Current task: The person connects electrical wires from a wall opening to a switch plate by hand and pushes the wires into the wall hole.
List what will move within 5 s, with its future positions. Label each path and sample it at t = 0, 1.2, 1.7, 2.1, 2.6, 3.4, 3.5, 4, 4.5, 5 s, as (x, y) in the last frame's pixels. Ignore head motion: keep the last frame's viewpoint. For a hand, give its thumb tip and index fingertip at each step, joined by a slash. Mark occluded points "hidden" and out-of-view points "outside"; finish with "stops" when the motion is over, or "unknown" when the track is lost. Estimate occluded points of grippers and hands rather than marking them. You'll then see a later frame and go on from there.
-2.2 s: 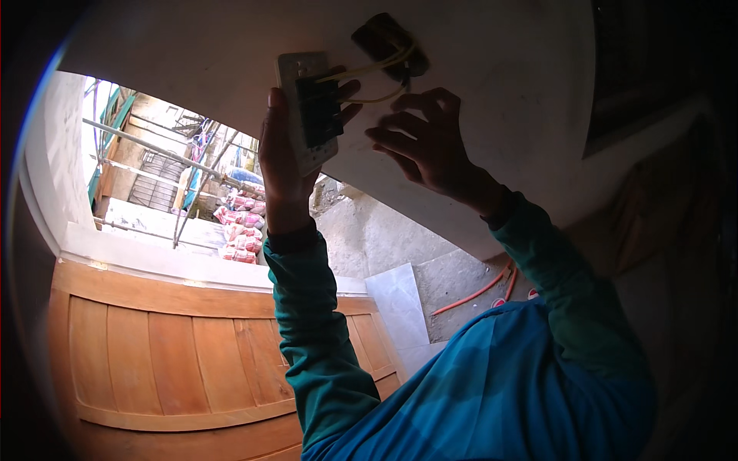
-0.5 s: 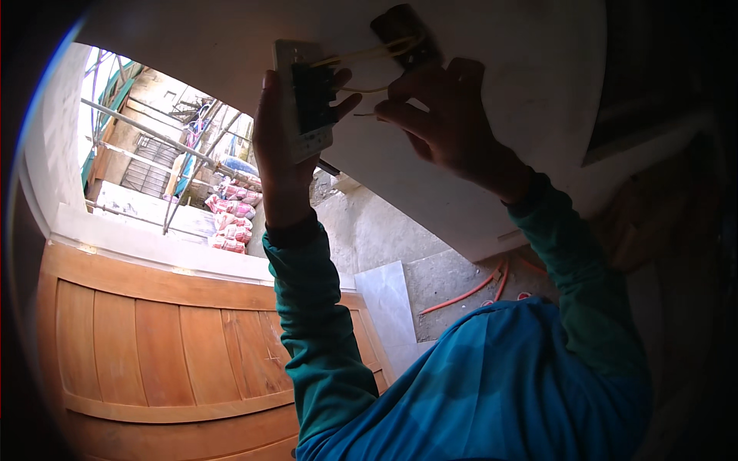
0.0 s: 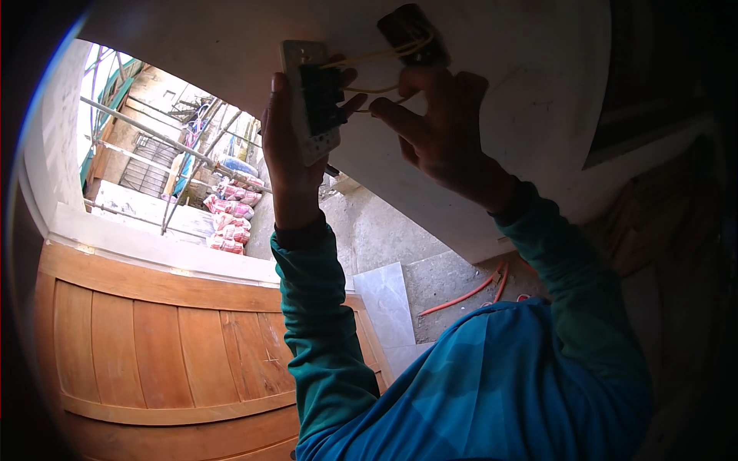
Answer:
white switch plate with green terminals: (312, 101) (338, 99) (343, 102) (357, 105) (530, 126) (549, 129) (551, 126) (547, 118) (548, 109) (546, 110)
bunch of yellow and white electrical wires: (378, 81) (385, 89) (392, 84) (402, 94) (477, 90) (498, 92) (496, 89) (492, 87) (492, 86) (506, 94)
left hand: (267, 80)/(312, 52) (296, 83)/(341, 58) (304, 89)/(341, 61) (343, 117)/(332, 72) (463, 150)/(463, 110) (481, 91)/(490, 81) (470, 84)/(484, 81) (472, 88)/(469, 84) (483, 110)/(488, 95) (499, 111)/(513, 101)
right hand: (395, 124)/(373, 108) (386, 114)/(376, 104) (389, 116)/(380, 102) (399, 124)/(397, 105) (494, 143)/(546, 87) (535, 129)/(555, 72) (536, 127)/(552, 69) (532, 130)/(545, 50) (540, 111)/(527, 44) (563, 96)/(523, 37)

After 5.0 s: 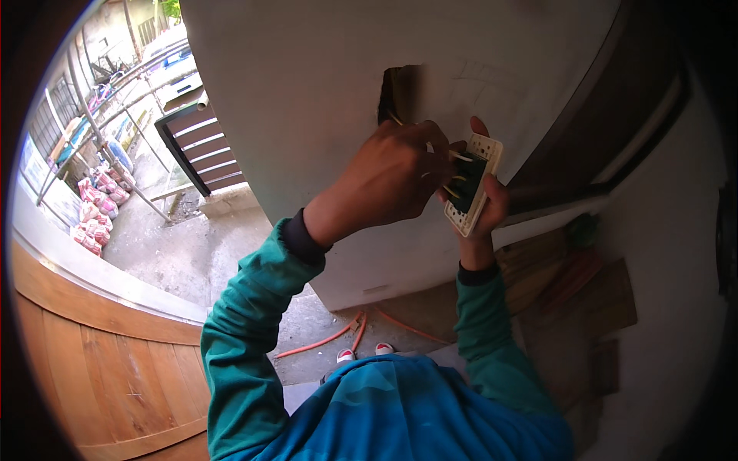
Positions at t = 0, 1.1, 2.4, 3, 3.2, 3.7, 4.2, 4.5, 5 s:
white switch plate with green terminals: (470, 184) (467, 190) (478, 189) (465, 191) (473, 188) (476, 160) (455, 159) (460, 155) (473, 166)
bunch of yellow and white electrical wires: (447, 165) (449, 186) (429, 157) (418, 157) (424, 154) (418, 137) (387, 129) (404, 132) (423, 138)
left hand: (435, 177)/(452, 172) (442, 183)/(447, 178) (400, 150)/(411, 147) (412, 139)/(408, 132) (405, 133)/(408, 116) (393, 112)/(386, 98) (365, 90)/(353, 85) (377, 119)/(379, 114) (423, 175)/(436, 162)
right hand: (494, 178)/(472, 121) (492, 165)/(467, 128) (502, 172)/(477, 127) (473, 182)/(467, 132) (481, 173)/(469, 131) (480, 142)/(469, 110) (458, 145)/(454, 99) (470, 133)/(459, 99) (489, 138)/(473, 108)

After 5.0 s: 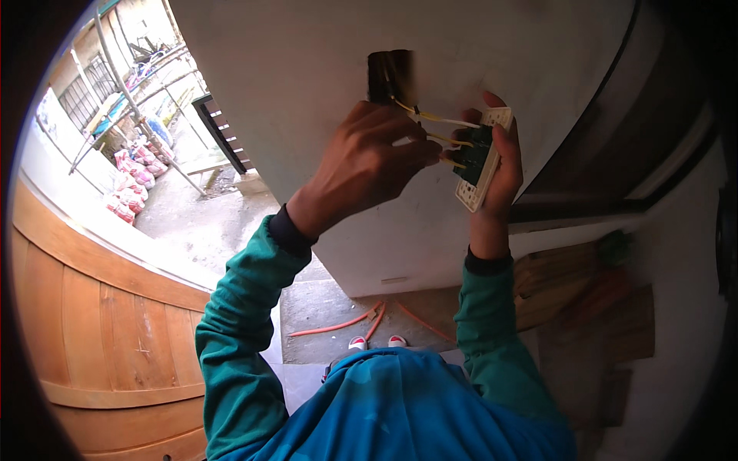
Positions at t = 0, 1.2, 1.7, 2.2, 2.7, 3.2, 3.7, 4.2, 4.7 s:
white switch plate with green terminals: (481, 158) (476, 173) (476, 173) (479, 174) (469, 177) (490, 181) (493, 166) (488, 183) (433, 198)
bunch of yellow and white electrical wires: (424, 124) (423, 135) (448, 158) (452, 164) (437, 169) (457, 175) (445, 146) (437, 151) (416, 155)
left hand: (425, 163)/(437, 149) (427, 185)/(441, 177) (431, 164)/(440, 159) (434, 169)/(450, 165) (432, 148)/(436, 140) (450, 144)/(462, 144) (406, 119)/(434, 117) (415, 132)/(421, 126) (413, 136)/(411, 118)
right hand: (498, 127)/(486, 96) (488, 143)/(479, 105) (488, 148)/(479, 102) (496, 145)/(480, 103) (490, 152)/(472, 107) (520, 150)/(488, 104) (494, 174)/(493, 98) (491, 191)/(498, 123) (479, 180)/(459, 175)

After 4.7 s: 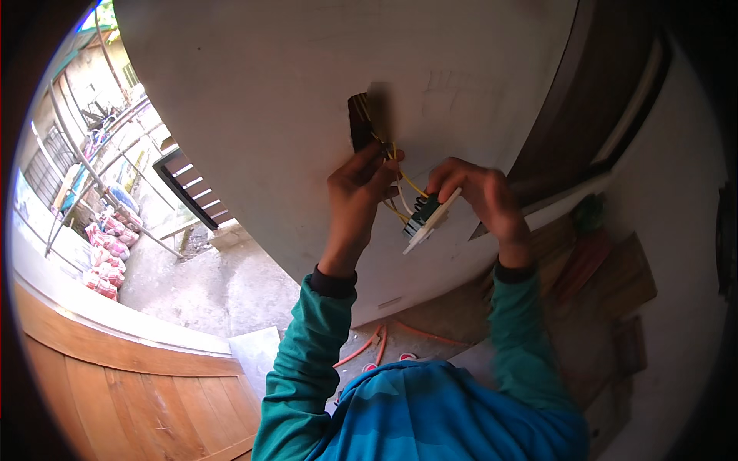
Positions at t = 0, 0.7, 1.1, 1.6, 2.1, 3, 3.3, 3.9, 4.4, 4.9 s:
white switch plate with green terminals: (429, 219) (415, 219) (387, 218) (353, 223) (326, 221) (318, 235) (334, 228) (351, 216) (392, 218) (433, 205)
bunch of yellow and white electrical wires: (397, 180) (383, 172) (388, 160) (362, 149) (335, 159) (332, 169) (340, 170) (362, 167) (382, 168) (400, 160)
left hand: (392, 162)/(383, 144) (378, 161)/(380, 148) (371, 155)/(368, 136) (352, 151)/(343, 130) (341, 137)/(342, 135) (333, 147)/(334, 140) (342, 148)/(342, 139) (359, 148)/(374, 151) (371, 146)/(389, 150) (399, 158)/(406, 146)
right hand: (468, 192)/(447, 192) (400, 177)/(392, 180) (397, 140)/(387, 146) (370, 123)/(368, 124) (360, 98)/(366, 95) (358, 112)/(367, 104) (355, 109)/(366, 103) (360, 92)/(372, 95) (385, 121)/(396, 138) (427, 202)/(471, 158)

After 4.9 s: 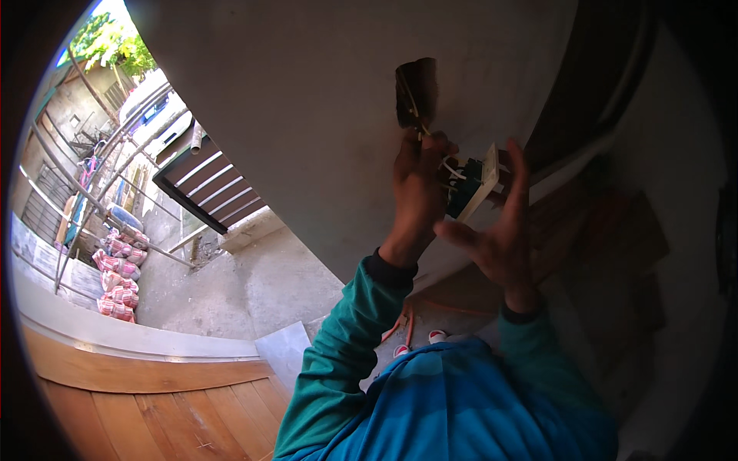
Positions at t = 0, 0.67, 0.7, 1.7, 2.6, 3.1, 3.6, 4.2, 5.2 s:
white switch plate with green terminals: (474, 187) (490, 133) (490, 132) (466, 140) (478, 135) (474, 134) (487, 133) (502, 94) (455, 94)
bunch of yellow and white electrical wires: (429, 143) (431, 127) (432, 126) (439, 136) (453, 130) (444, 131) (436, 133) (447, 106) (436, 108)
left hand: (429, 141)/(433, 128) (393, 116)/(413, 106) (401, 123)/(417, 115) (425, 154)/(433, 145) (458, 139)/(442, 120) (422, 145)/(443, 115) (556, 381)/(585, 372) (412, 170)/(403, 139) (395, 144)/(379, 132)
right hand: (471, 185)/(503, 137) (502, 114)/(473, 72) (507, 110)/(475, 68) (511, 98)/(449, 74) (514, 119)/(471, 68) (505, 116)/(490, 65) (493, 139)/(494, 77) (524, 76)/(507, 39) (492, 72)/(471, 32)

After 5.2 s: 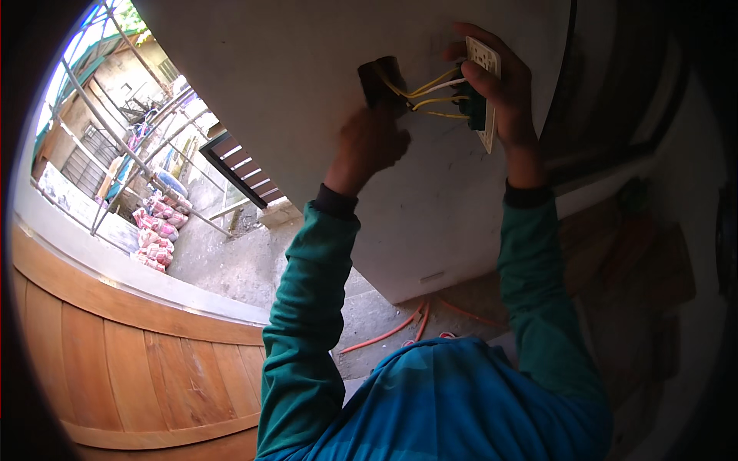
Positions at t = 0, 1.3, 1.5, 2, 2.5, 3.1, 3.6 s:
white switch plate with green terminals: (480, 95) (484, 127) (457, 171) (293, 214) (293, 214) hidden hidden
bunch of yellow and white electrical wires: (419, 97) (416, 123) (415, 132) hidden hidden hidden hidden
left hand: (400, 133)/(389, 122) (412, 131)/(406, 107) (362, 202)/(362, 197) (345, 389)/(340, 388) (361, 318)/(361, 319) (367, 355)/(367, 355) (364, 411)/(371, 397)
right hand: (468, 62)/(457, 27) (477, 113)/(464, 67) (432, 187)/(469, 106) (485, 356)/(492, 343) (436, 407)/(438, 405) outside (338, 454)/(335, 456)

